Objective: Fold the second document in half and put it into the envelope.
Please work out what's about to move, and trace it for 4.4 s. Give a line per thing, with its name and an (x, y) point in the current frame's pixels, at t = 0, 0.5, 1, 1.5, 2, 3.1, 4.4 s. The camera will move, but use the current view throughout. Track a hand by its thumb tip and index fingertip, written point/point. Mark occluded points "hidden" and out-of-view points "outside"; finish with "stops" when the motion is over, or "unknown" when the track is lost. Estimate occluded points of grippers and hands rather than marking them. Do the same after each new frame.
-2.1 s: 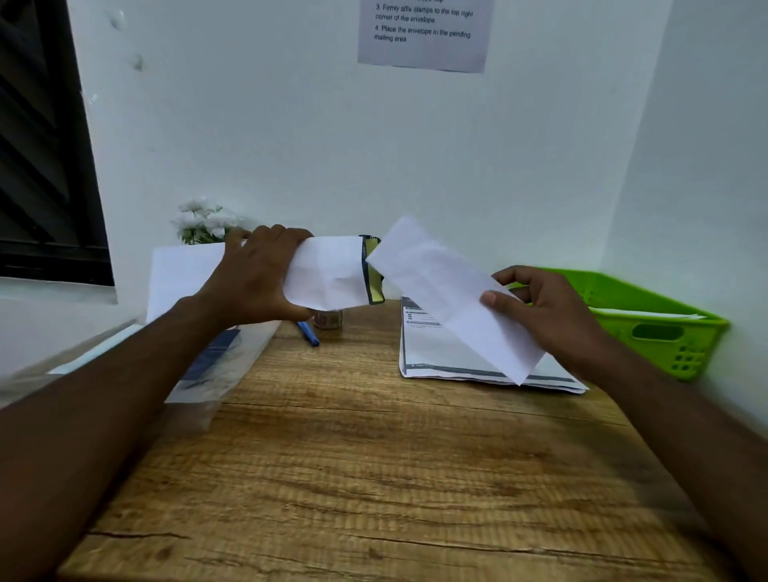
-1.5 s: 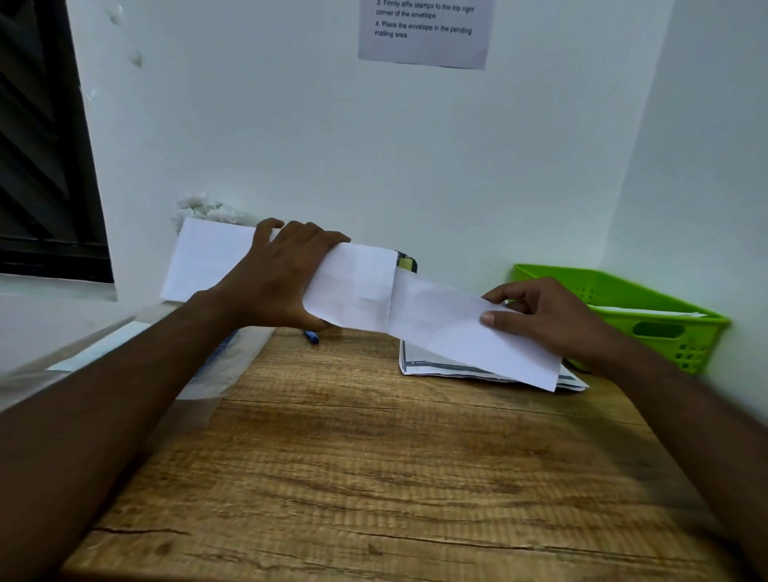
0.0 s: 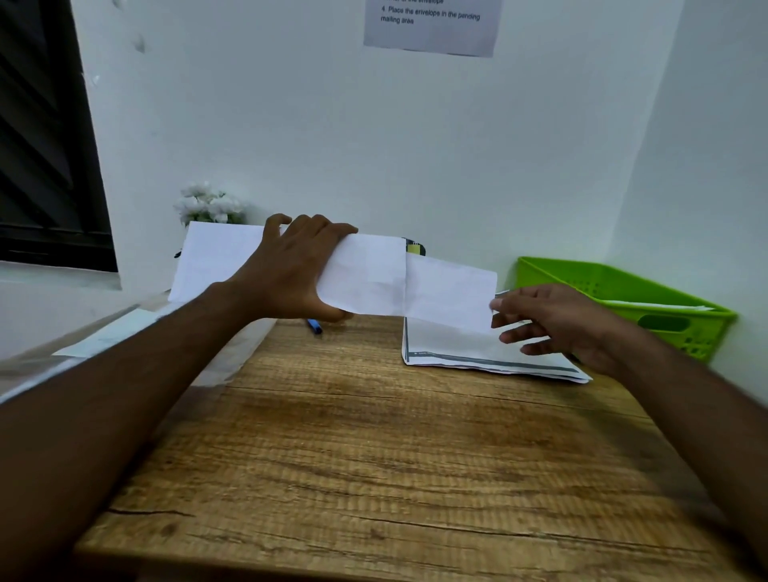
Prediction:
folded white document: (442, 293) (462, 287) (469, 295) hidden hidden hidden hidden
long white envelope: (294, 269) (321, 280) (342, 291) (353, 300) (351, 299) (353, 306) (406, 302)
left hand: (348, 314)/(352, 235) (375, 322)/(377, 240) (395, 336)/(396, 251) (413, 345)/(407, 255) (407, 342)/(401, 252) (414, 355)/(419, 255) (399, 315)/(423, 283)
right hand: (491, 302)/(488, 311) (490, 289)/(491, 296) (478, 295)/(480, 299) (468, 306)/(470, 304) (498, 285)/(486, 289) (450, 317)/(452, 313) (458, 293)/(456, 286)

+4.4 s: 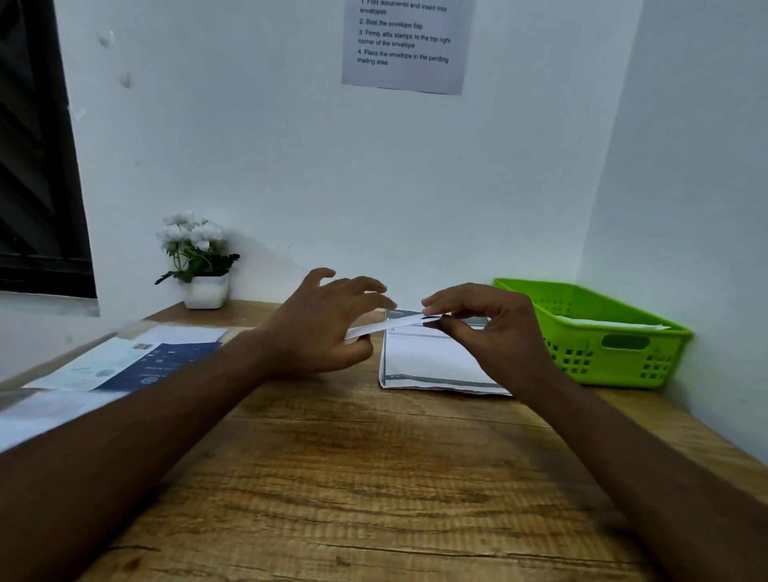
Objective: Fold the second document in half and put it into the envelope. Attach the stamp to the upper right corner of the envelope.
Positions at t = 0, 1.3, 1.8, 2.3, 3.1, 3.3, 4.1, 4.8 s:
long white envelope: (382, 326) (352, 264) (384, 365) (392, 431) stops
small roll of stamps: hidden (311, 329) (311, 329) (311, 329) (311, 329) (317, 323) (379, 324) (393, 332)
left hand: (372, 340)/(397, 307) (304, 115)/(303, 128) (262, 357)/(241, 376) (266, 430)/(217, 442) (318, 323)/(307, 300) (334, 327)/(315, 300) (378, 352)/(389, 305) (395, 356)/(400, 324)
right hand: (429, 317)/(426, 311) (409, 325)/(396, 331) (453, 339)/(445, 346) (466, 405)/(465, 403) (410, 377)/(418, 385) (399, 383)/(407, 390) (389, 333)/(390, 310) (405, 319)/(405, 322)

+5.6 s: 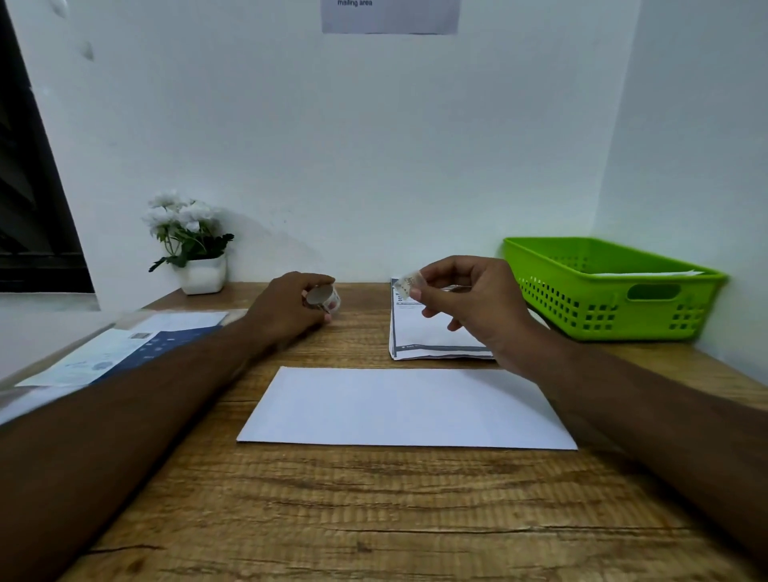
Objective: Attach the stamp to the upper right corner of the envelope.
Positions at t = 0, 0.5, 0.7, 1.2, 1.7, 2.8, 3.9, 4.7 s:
long white envelope: (406, 407) (406, 407) (406, 407) (406, 407) (406, 407) (406, 407) (339, 393) (350, 396)
small postage stamp: (408, 284) (399, 298) (405, 298) (408, 277) (403, 272) (454, 243) (432, 276) (425, 288)
left hand: (330, 320)/(333, 279) (316, 311)/(330, 281) (327, 310)/(334, 281) (398, 279)/(398, 283) (394, 260)/(397, 260) (443, 317)/(437, 313) (398, 302)/(405, 296) (407, 287)/(416, 291)
right hand: (409, 286)/(418, 281) (406, 296)/(408, 292) (410, 293)/(411, 294) (416, 278)/(423, 280) (411, 279)/(405, 292) (458, 242)/(462, 242) (439, 270)/(436, 274) (424, 280)/(435, 278)

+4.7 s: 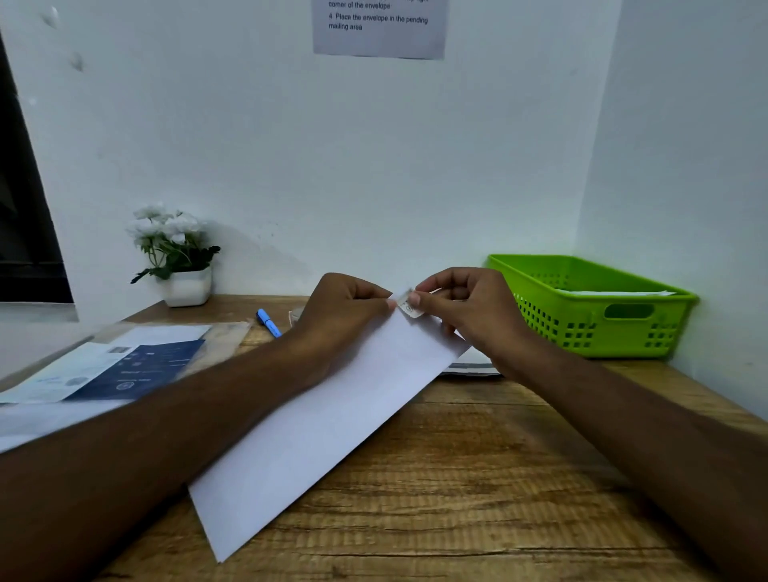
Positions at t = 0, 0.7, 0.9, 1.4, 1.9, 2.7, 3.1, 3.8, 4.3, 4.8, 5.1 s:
long white envelope: (332, 413) (334, 412) (334, 413) (335, 413) (334, 414) (325, 419) (320, 413) (317, 412) (314, 407) (363, 326) (368, 278)
small postage stamp: (409, 305) (408, 304) (408, 304) (409, 304) (411, 303) (409, 311) (402, 309) (408, 309) (405, 306) (437, 267) (463, 243)
left hand: (391, 303)/(400, 308) (391, 300)/(405, 303) (390, 300)/(406, 305) (391, 299)/(401, 300) (408, 297)/(406, 300) (405, 293)/(396, 312) (398, 284)/(390, 310) (400, 292)/(396, 307) (398, 291)/(397, 310) (397, 294)/(398, 265) (435, 318)/(417, 326)
right hand: (408, 297)/(419, 295) (404, 297)/(414, 293) (404, 296)/(415, 293) (406, 298)/(415, 295) (402, 296)/(414, 295) (401, 299)/(411, 304) (403, 298)/(411, 310) (399, 320)/(410, 320) (400, 315)/(405, 322) (436, 269)/(432, 281) (463, 243)/(454, 243)

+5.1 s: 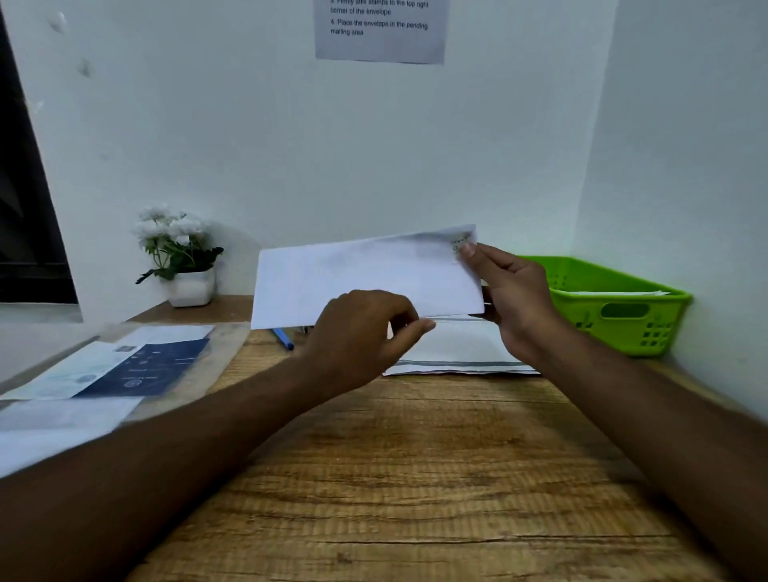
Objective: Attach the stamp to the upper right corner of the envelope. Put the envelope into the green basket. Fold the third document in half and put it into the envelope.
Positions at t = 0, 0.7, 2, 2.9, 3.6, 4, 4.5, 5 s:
long white envelope: (370, 278) (415, 224) (615, 267) (620, 289) (606, 292) (618, 294) stops
small postage stamp: (462, 245) (448, 303) (657, 271) hidden hidden hidden hidden hidden
printed sheet titled Store Kitchen Cloth: (456, 342) (456, 342) (456, 342) (456, 342) (456, 342) (456, 342) (456, 342) (433, 329)
left hand: (434, 318)/(417, 326) (399, 314)/(385, 247) (595, 308)/(572, 293) (583, 299)/(577, 304) (571, 293)/(571, 284) (479, 312)/(487, 307) (421, 369)/(412, 368) (401, 365)/(394, 364)
right hand: (462, 245)/(453, 245) (422, 311)/(419, 285) (679, 264)/(660, 259) (681, 282)/(659, 289) (657, 283)/(641, 289) (520, 328)/(519, 338) (473, 376)/(471, 362) (455, 363)/(455, 366)

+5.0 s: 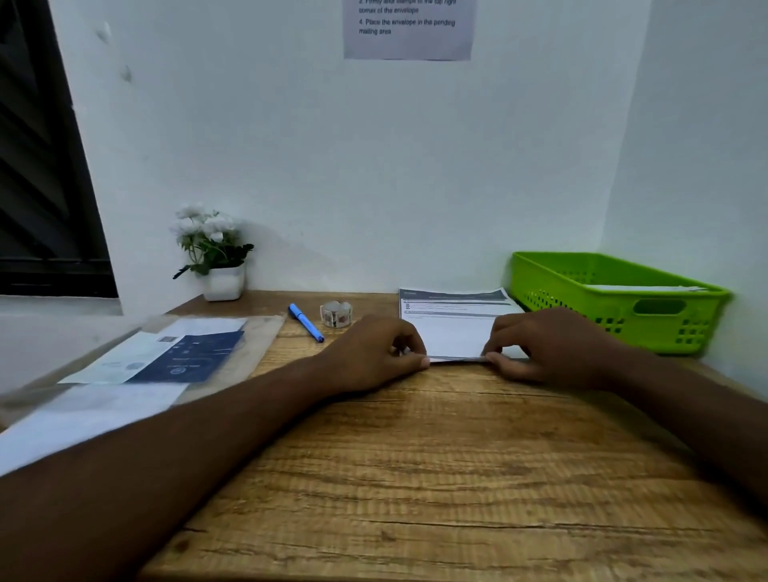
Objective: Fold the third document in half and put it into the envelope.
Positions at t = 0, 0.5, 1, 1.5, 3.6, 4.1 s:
printed sheet titled Store Kitchen Cloth: (460, 324) (460, 323) (458, 322) (469, 318) hidden (458, 416)
left hand: (431, 358)/(424, 357) (422, 343)/(424, 344) (406, 336)/(413, 330) (398, 318)/(402, 314) unknown
right hand: (485, 357)/(483, 360) (481, 360)/(493, 356) (511, 334)/(508, 328) (528, 318)/(535, 312) unknown

